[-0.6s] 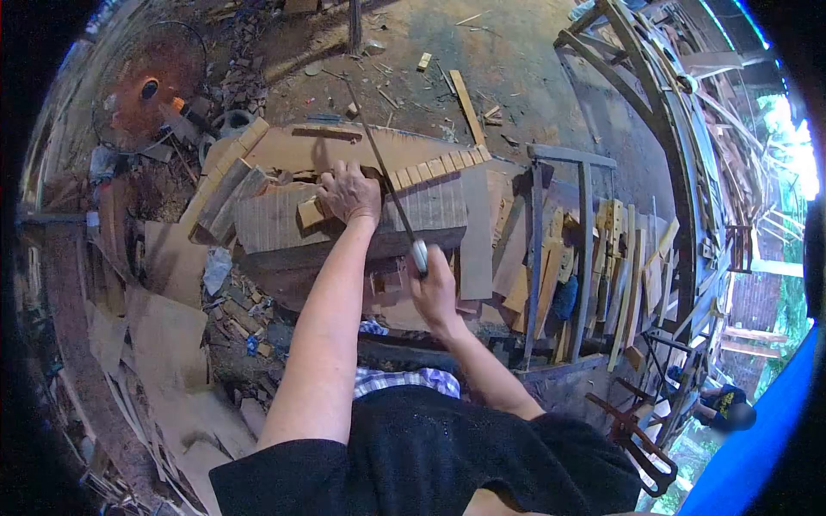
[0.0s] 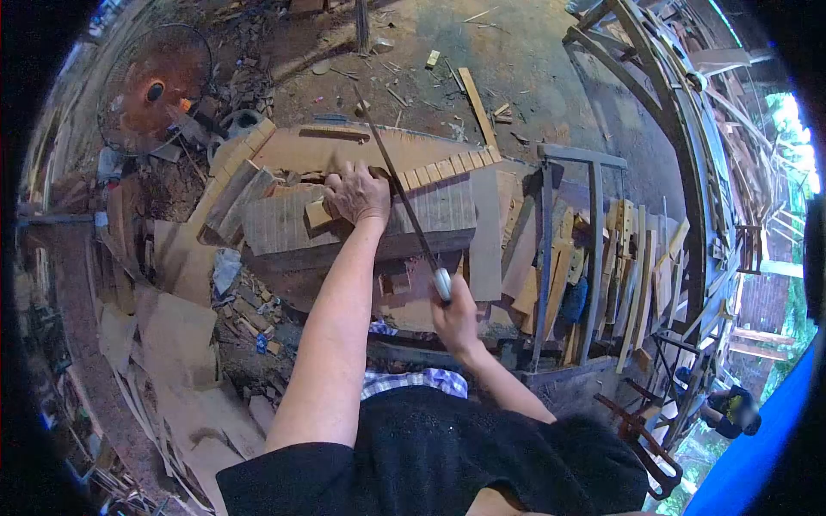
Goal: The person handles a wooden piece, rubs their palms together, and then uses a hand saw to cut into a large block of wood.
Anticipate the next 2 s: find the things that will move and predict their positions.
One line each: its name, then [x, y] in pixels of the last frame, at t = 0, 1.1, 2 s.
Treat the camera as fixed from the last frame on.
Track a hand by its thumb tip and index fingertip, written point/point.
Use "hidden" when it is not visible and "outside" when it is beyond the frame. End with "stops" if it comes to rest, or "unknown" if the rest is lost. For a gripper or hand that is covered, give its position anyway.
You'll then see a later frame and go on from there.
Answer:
hand saw with gray handle: [401, 193] [394, 174] [396, 178]
right hand: [431, 289]/[442, 288] [425, 269]/[435, 264] [423, 276]/[434, 266]

